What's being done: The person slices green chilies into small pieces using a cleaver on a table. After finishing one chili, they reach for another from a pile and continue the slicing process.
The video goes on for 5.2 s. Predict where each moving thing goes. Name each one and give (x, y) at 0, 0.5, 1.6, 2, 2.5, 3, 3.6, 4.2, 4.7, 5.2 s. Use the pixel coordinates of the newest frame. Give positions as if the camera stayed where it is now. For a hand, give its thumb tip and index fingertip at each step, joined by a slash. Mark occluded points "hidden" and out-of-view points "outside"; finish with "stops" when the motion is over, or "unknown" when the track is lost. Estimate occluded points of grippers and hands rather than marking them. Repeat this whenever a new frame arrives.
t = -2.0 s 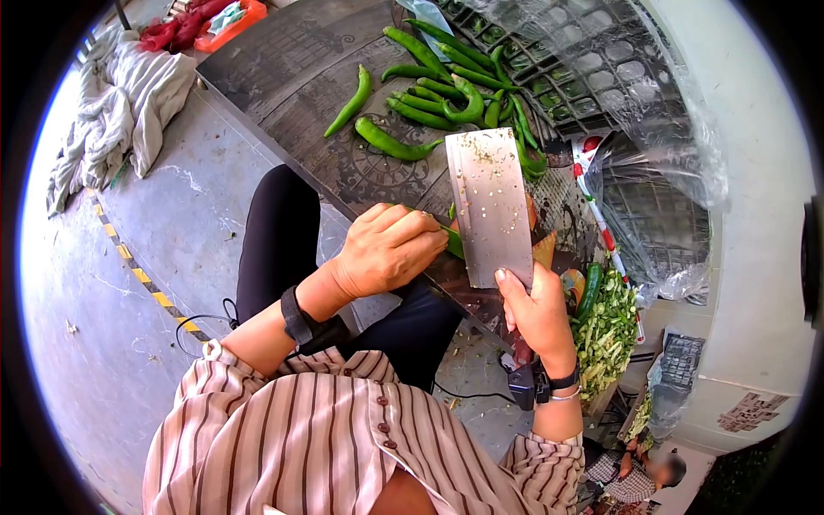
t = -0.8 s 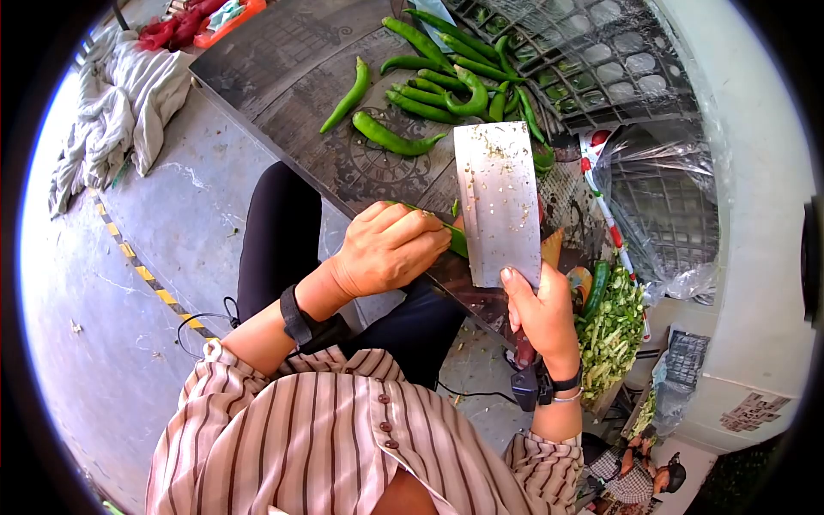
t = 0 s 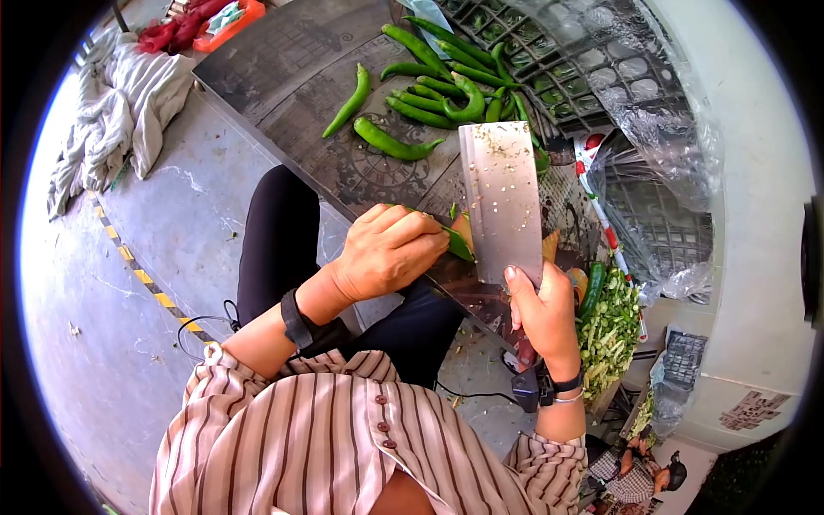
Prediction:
steel cleaver with reddish handle: (505, 211) (493, 216) (471, 201) (507, 194) (482, 230) (495, 200) (480, 218) (476, 182) (471, 213) (465, 200)
green chili: (455, 242) (454, 241) (457, 242) (459, 244) (456, 242) (457, 242) (453, 240) (454, 241) (450, 238) (434, 229)
left hand: (434, 249)/(443, 238) (437, 248)/(443, 238) (435, 249)/(449, 237) (435, 247)/(449, 238) (434, 247)/(447, 239) (433, 249)/(446, 240) (431, 253)/(446, 240) (433, 252)/(447, 238) (432, 253)/(446, 238) (409, 240)/(421, 224)
right hand: (508, 271)/(509, 277) (502, 280)/(505, 281) (488, 259)/(498, 264) (512, 255)/(514, 259) (504, 285)/(514, 288) (506, 258)/(514, 264) (502, 277)/(512, 282) (491, 241)/(499, 246) (493, 271)/(502, 273) (485, 255)/(494, 258)

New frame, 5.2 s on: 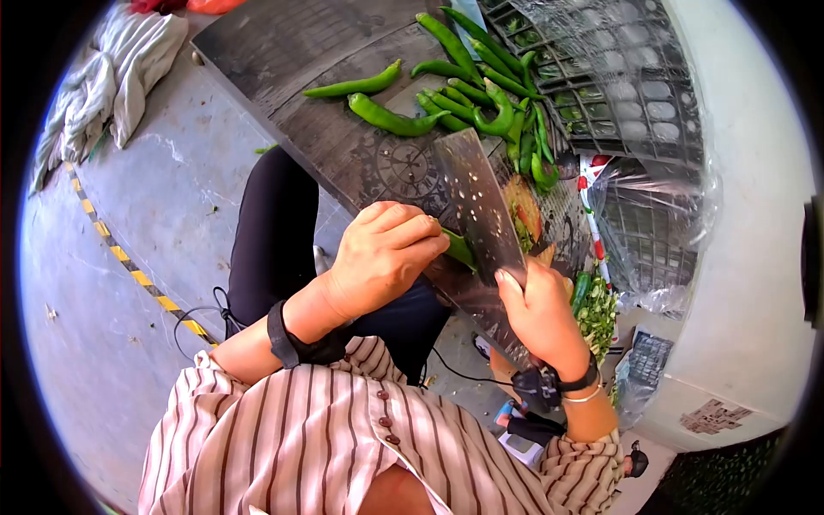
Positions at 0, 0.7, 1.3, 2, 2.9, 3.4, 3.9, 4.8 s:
steel cleaver with reddish handle: (484, 216) (486, 228) (499, 206) (498, 193) (455, 175) (473, 212) (445, 176) (458, 202)
green chili: (456, 246) (455, 245) (456, 244) (454, 247) (451, 249) (446, 242) (444, 243) (431, 238)
left hand: (428, 252)/(444, 241) (430, 250)/(445, 241) (428, 251)/(444, 241) (429, 251)/(444, 242) (430, 253)/(444, 244) (431, 251)/(438, 239) (430, 251)/(435, 241) (412, 235)/(416, 221)
right hand: (500, 273)/(505, 275) (502, 289)/(509, 290) (506, 272)/(513, 274) (506, 255)/(508, 254) (475, 238)/(489, 248) (488, 275)/(493, 274) (468, 243)/(478, 248) (478, 268)/(486, 268)

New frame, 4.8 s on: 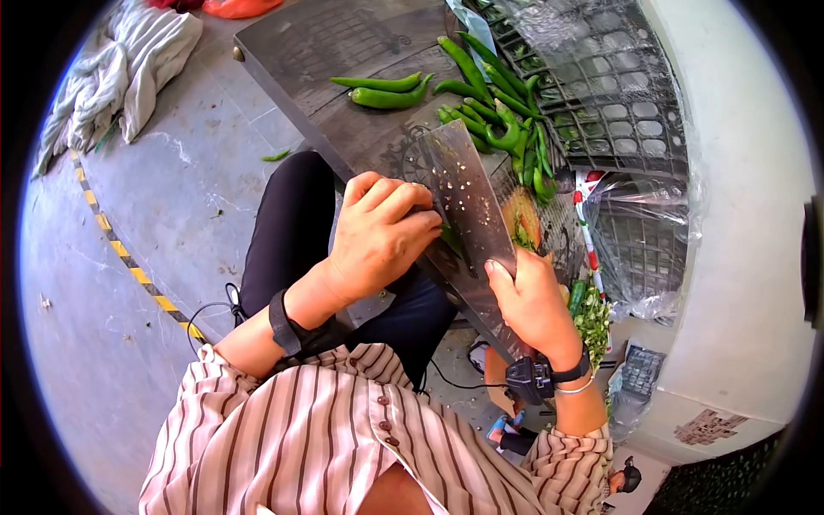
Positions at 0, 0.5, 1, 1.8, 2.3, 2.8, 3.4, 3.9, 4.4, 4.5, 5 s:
steel cleaver with reddish handle: (471, 207) (463, 171) (468, 209) (471, 195) (456, 193) (465, 183) (427, 168) (507, 196) (559, 257) (559, 260) (547, 255)
green chili: (448, 237) (449, 238) (447, 237) (438, 230) (437, 231) (438, 232) (436, 231) stops
left hand: (431, 235)/(436, 221) (433, 239)/(436, 228) (434, 237)/(435, 226) (426, 238)/(429, 217) (424, 239)/(425, 227) (424, 237)/(425, 228) (424, 237)/(425, 228) (424, 236)/(423, 227) (424, 234)/(424, 226) (423, 233)/(423, 225) (292, 184)/(305, 150)
right hand: (489, 266)/(495, 267) (478, 230)/(487, 238) (485, 269)/(494, 269) (485, 259)/(493, 263) (473, 250)/(482, 254) (482, 246)/(492, 254) (457, 229)/(471, 235) (507, 246)/(507, 262) (551, 290)/(542, 297) (550, 292)/(541, 299) (544, 288)/(554, 271)

